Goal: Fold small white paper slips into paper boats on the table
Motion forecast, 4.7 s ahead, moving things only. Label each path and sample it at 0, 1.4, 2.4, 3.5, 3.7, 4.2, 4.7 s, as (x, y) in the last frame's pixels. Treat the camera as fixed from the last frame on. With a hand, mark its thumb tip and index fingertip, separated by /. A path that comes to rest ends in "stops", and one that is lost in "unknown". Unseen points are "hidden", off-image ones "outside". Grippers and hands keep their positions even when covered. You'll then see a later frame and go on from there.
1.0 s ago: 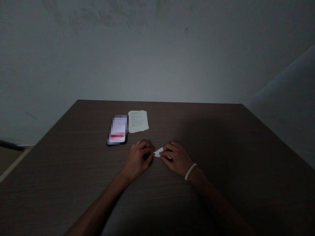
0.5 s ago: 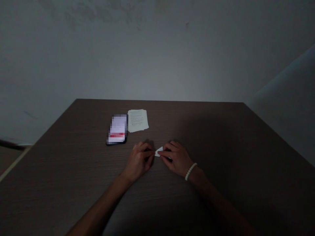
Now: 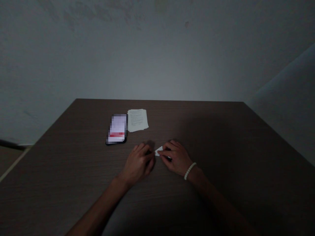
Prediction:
right hand: (161, 156)/(157, 155) (160, 155)/(157, 155) (160, 155)/(156, 154) (154, 151)/(158, 155) stops

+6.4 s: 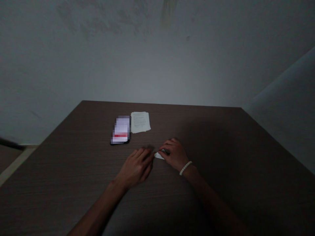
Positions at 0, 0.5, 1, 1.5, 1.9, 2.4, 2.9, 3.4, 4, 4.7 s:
small folded white paper slip: (159, 155) (160, 152) (159, 155) (161, 155) (161, 157) (161, 160) stops
left hand: (151, 163)/(156, 156) (154, 167)/(157, 161) (155, 163)/(158, 162) (158, 160)/(162, 156) (158, 160)/(163, 157) (159, 160)/(161, 162) (159, 160)/(165, 156) (159, 162)/(165, 159) stops
right hand: (158, 151)/(159, 151) (169, 152)/(170, 151) (164, 153)/(165, 152) (166, 153)/(167, 150) (165, 155)/(166, 153) (164, 155)/(165, 156) (164, 157)/(163, 158) (168, 156)/(164, 161) (170, 162)/(166, 164) (168, 160)/(167, 161)

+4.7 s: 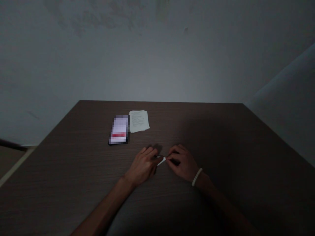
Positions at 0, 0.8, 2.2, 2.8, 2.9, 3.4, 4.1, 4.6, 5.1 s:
small folded white paper slip: (161, 161) (161, 161) (161, 160) (161, 160) (161, 160) (159, 158) (156, 155) stops
left hand: (156, 163)/(163, 160) (156, 163)/(164, 160) (158, 161)/(161, 160) (157, 161)/(161, 160) (157, 161)/(161, 159) (155, 156)/(157, 156) (153, 160)/(154, 156) (152, 160)/(154, 159) (153, 157)/(154, 151)
right hand: (168, 159)/(167, 161) (167, 156)/(166, 154) (165, 155)/(167, 152) (167, 156)/(167, 152) (168, 156)/(168, 152) (167, 160)/(162, 158) stops

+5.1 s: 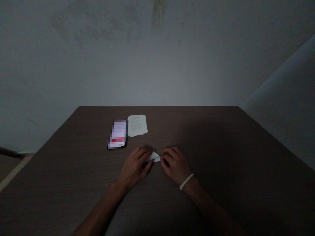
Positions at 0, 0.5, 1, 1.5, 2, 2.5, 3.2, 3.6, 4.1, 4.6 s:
left hand: (152, 160)/(153, 155) (150, 161)/(151, 155) (150, 160)/(148, 158) (149, 156)/(147, 158) (151, 159)/(151, 158) (150, 159)/(153, 153) (151, 161)/(154, 158) (151, 164)/(155, 159) (151, 165)/(156, 158) (151, 167)/(156, 161)
right hand: (162, 159)/(161, 160) (160, 161)/(158, 163) (158, 162)/(157, 164) (162, 158)/(159, 161) (159, 160)/(158, 163) (157, 162)/(156, 165) (160, 159)/(156, 158) (161, 159)/(156, 157) stops

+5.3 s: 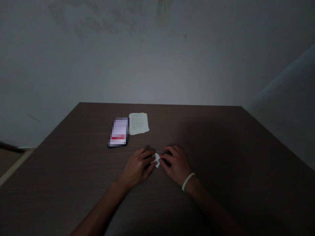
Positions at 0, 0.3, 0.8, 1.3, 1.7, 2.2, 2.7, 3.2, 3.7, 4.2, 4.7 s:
right hand: (161, 159)/(159, 158) (162, 159)/(159, 157) (163, 157)/(161, 157) (164, 155)/(163, 155) (160, 154)/(162, 154) (162, 155)/(163, 155) (163, 155)/(163, 155) (166, 155)/(164, 155) (163, 154)/(163, 154) (159, 154)/(162, 152) (160, 153)/(162, 152)

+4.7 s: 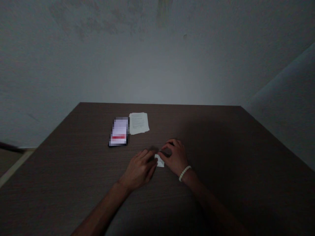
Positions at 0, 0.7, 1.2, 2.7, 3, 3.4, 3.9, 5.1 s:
right hand: (160, 153)/(162, 151) (163, 153)/(164, 152) (165, 156)/(164, 156) (170, 169)/(161, 165) (170, 170)/(161, 165) (171, 170)/(164, 166) (169, 163)/(164, 160) (166, 171)/(159, 170)

